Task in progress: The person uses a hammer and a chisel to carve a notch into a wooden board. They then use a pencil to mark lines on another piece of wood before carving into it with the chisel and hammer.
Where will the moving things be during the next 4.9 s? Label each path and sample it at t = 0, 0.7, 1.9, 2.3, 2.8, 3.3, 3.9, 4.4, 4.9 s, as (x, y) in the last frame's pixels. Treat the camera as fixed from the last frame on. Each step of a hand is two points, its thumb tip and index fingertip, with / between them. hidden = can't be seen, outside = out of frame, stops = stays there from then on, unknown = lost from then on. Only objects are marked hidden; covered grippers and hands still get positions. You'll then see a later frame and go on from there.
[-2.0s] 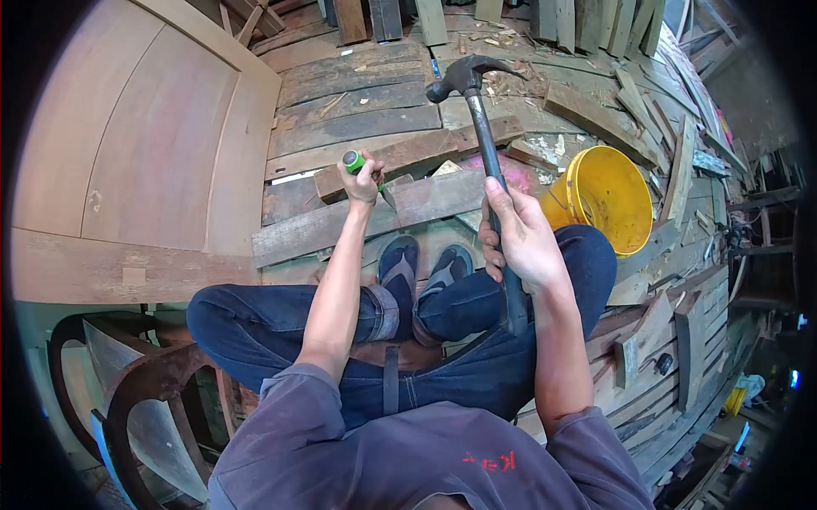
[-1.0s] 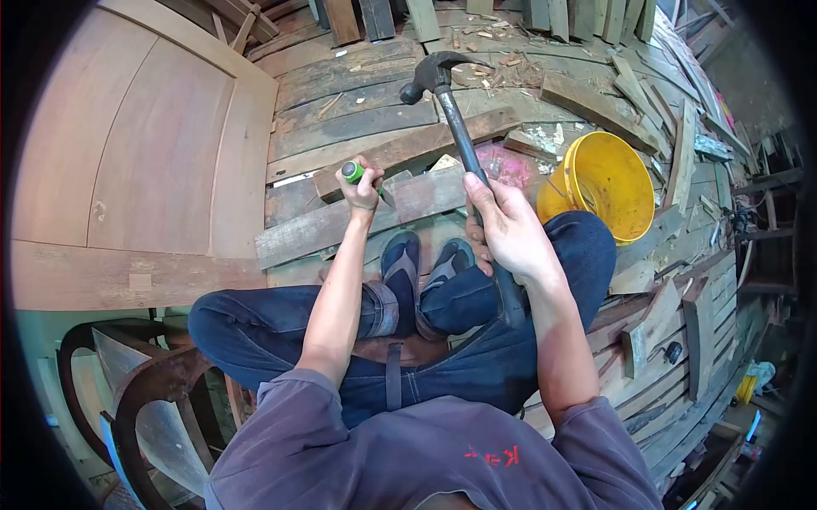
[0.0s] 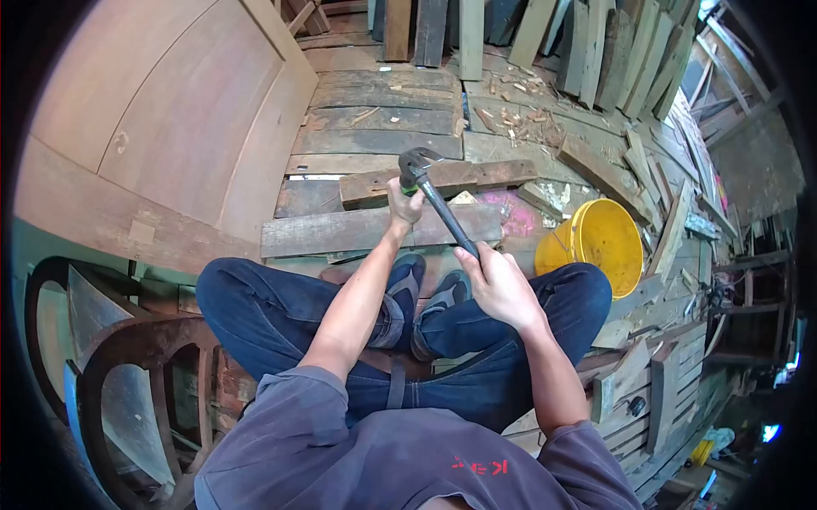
claw hammer with dark handle: (452, 223) (478, 164) (456, 219) (494, 164) (518, 197) (529, 217) (520, 223) stops
green-handled chisel: (407, 194) (407, 193) (413, 195) (414, 194) (402, 192) (392, 181) (425, 218) (411, 206) (401, 183)
left hand: (425, 185)/(424, 188) (422, 187)/(423, 193) (427, 192)/(427, 198) (430, 192)/(427, 198) (414, 183)/(414, 187) (402, 169)/(395, 173) (442, 218)/(434, 215) (426, 205)/(420, 210) (414, 172)/(409, 179)
right hand: (461, 251)/(474, 264) (479, 217)/(490, 226) (455, 252)/(472, 252) (475, 215)/(483, 217) (520, 221)/(501, 250) (537, 226)/(517, 251) (521, 229)/(509, 256) stops

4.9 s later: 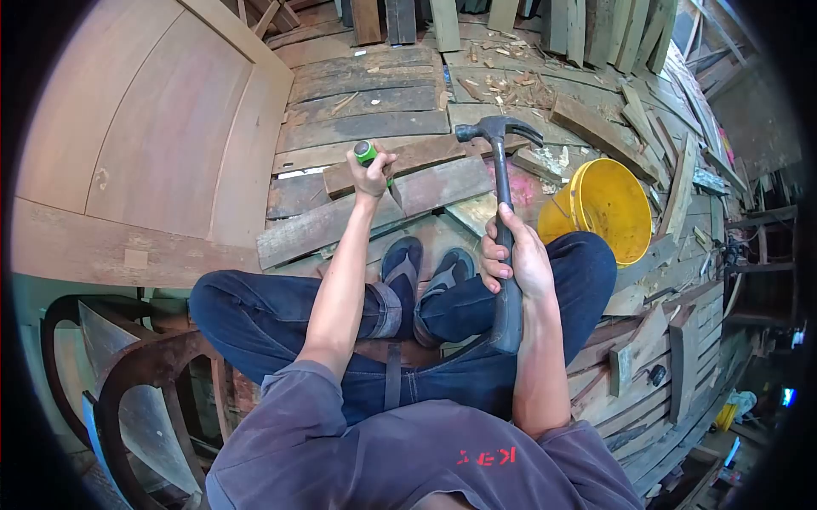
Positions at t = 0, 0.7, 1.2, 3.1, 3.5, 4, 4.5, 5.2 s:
left hand: (388, 154)/(383, 161) (385, 159)/(379, 166) (372, 160)/(367, 169) (378, 161)/(374, 168) (373, 161)/(367, 167) stops

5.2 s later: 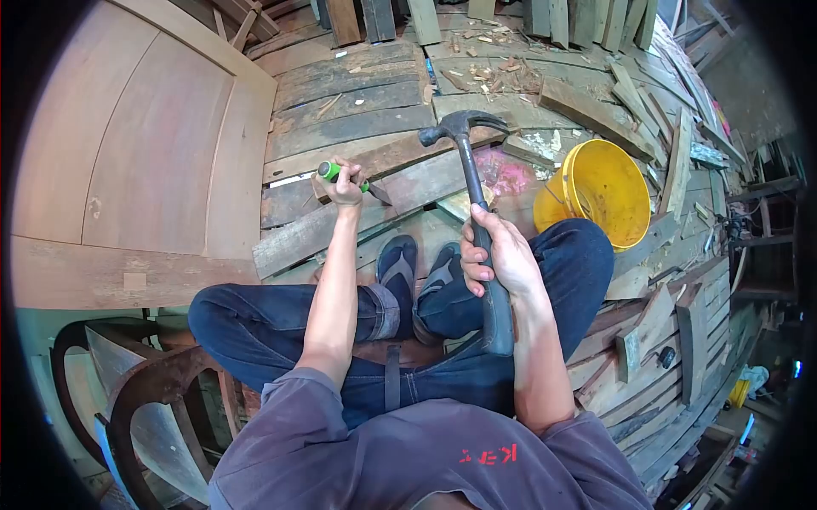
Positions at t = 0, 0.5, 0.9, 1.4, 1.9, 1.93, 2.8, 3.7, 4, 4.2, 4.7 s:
claw hammer with dark handle: (476, 194) (476, 194) (475, 194) (474, 195) (469, 194) (468, 194) (392, 202) (391, 199) (394, 152) (386, 121) (447, 126)
green-handled chisel: (350, 181) (351, 180) (353, 181) (353, 180) (361, 177) (362, 177) (367, 175) (367, 174) (354, 172) (353, 174) (342, 178)
left hand: (351, 164)/(347, 173) (351, 165)/(346, 172) (354, 163)/(349, 172) (356, 163)/(352, 172) (370, 162)/(367, 168) (370, 162)/(367, 167) (380, 162)/(382, 165) (381, 164)/(381, 169) (363, 159)/(363, 163) (361, 161)/(362, 166) (344, 163)/(339, 169)
right hand: (476, 204)/(471, 235) (476, 204)/(471, 234) (475, 205)/(470, 234) (474, 205)/(470, 234) (468, 206)/(466, 236) (468, 207)/(466, 236) (404, 237)/(427, 255) (396, 227)/(417, 231) (396, 204)/(414, 219) (384, 183)/(403, 199) (446, 152)/(455, 194)

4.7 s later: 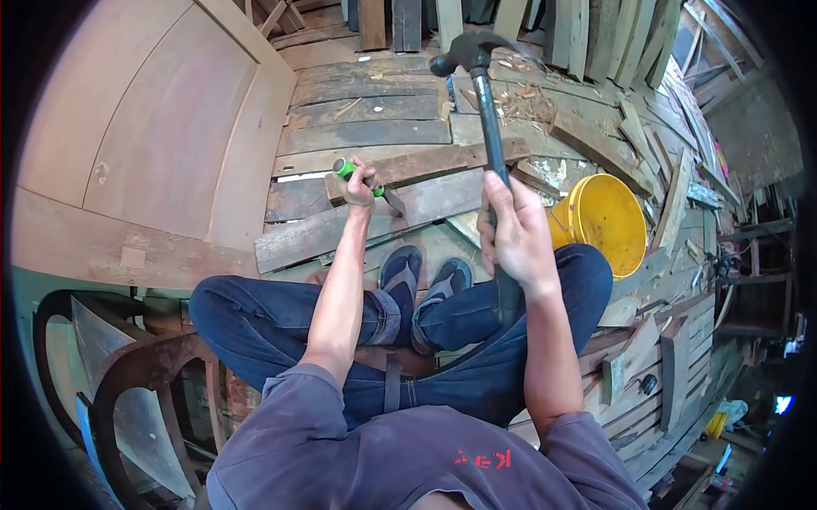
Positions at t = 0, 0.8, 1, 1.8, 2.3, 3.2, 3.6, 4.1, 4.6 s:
claw hammer with dark handle: (494, 150) (502, 153) (501, 153) (491, 158) (465, 211) (457, 212) (504, 185) (499, 174) (481, 183)
green-handled chisel: (364, 182) (378, 188) (379, 191) (392, 196) (407, 195) (410, 192) (409, 193) (405, 191) (377, 190)
left hand: (367, 168)/(362, 173) (383, 173)/(384, 176) (385, 177)/(382, 182) (409, 186)/(404, 191) (425, 189)/(416, 193) (429, 188)/(418, 190) (425, 188)/(416, 191) (421, 187)/(413, 191) (389, 179)/(386, 181)
right hand: (491, 174)/(491, 213) (498, 173)/(499, 213) (496, 175)/(493, 213) (486, 182)/(486, 214) (468, 241)/(474, 264) (459, 248)/(470, 261) (475, 242)/(482, 254) (468, 240)/(474, 254) (483, 207)/(481, 245)

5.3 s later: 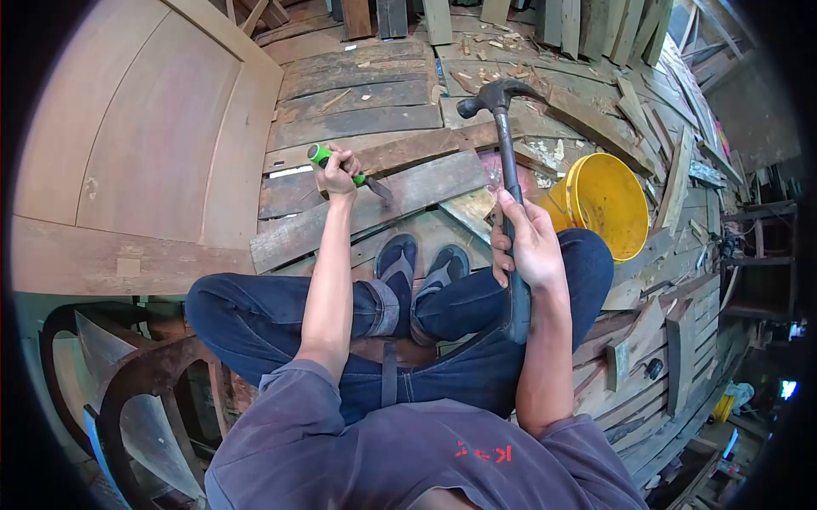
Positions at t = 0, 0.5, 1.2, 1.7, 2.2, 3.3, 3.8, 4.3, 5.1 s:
claw hammer with dark handle: (509, 172) (505, 175) (494, 179) (502, 179) stops
green-handled chisel: (345, 171) (364, 191) (353, 209) (353, 204) (350, 198) (360, 179) (356, 153) (370, 162) (369, 153)
grey weathered wooden board: (371, 207) (371, 207) (373, 205) (373, 205) (380, 190) (385, 194) stops
left hand: (345, 150)/(338, 155) (383, 199)/(373, 184) (384, 226)/(369, 184) (382, 218)/(368, 190) (377, 198)/(368, 187) (387, 179)/(364, 175) (362, 113)/(359, 137) (380, 124)/(376, 146) (381, 119)/(376, 138)
right hand: (504, 189)/(503, 221) (498, 196)/(500, 226) (487, 204)/(483, 229) (494, 203)/(490, 232) stops

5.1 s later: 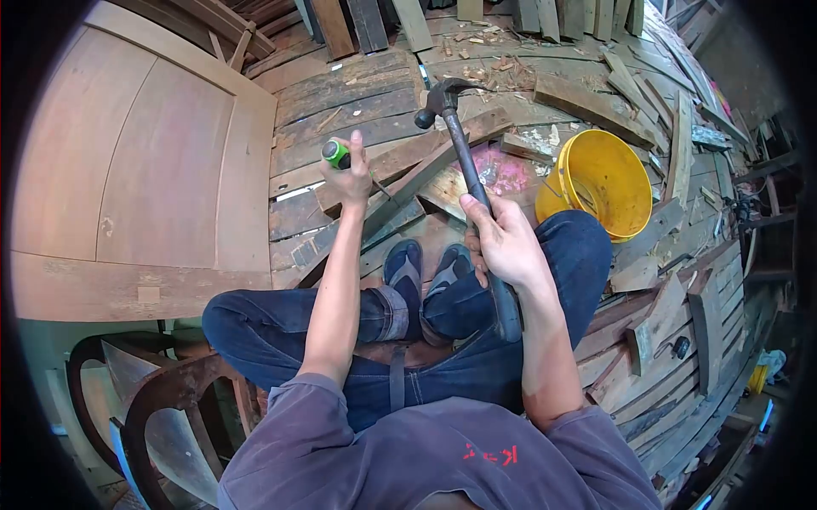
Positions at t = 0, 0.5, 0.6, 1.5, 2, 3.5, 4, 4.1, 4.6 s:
claw hammer with dark handle: (470, 172) (458, 161) (443, 155) (422, 150) (426, 130) (467, 143) (462, 144) (467, 144) (476, 148)
green-handled chisel: (350, 166) (365, 150) (370, 150) (372, 148) (363, 148) (332, 176) (343, 214) (344, 211) (348, 202)
grey weathered wooden board: (386, 205) (386, 205) (386, 205) (386, 205) (386, 205) (368, 204) (370, 204) (370, 202) (379, 206)
left hand: (356, 133)/(354, 151) (381, 126)/(376, 140) (387, 125)/(379, 139) (385, 126)/(379, 136) (377, 128)/(372, 139) (355, 168)/(344, 166) (371, 207)/(351, 185) (371, 206)/(350, 183) (374, 210)/(356, 200)
right hand: (465, 195)/(466, 227) (460, 195)/(466, 225) (448, 201)/(454, 230) (423, 183)/(447, 215) (423, 161)/(443, 195) (470, 169)/(480, 203) (466, 172)/(478, 210) (470, 173)/(481, 208) (476, 174)/(481, 207)

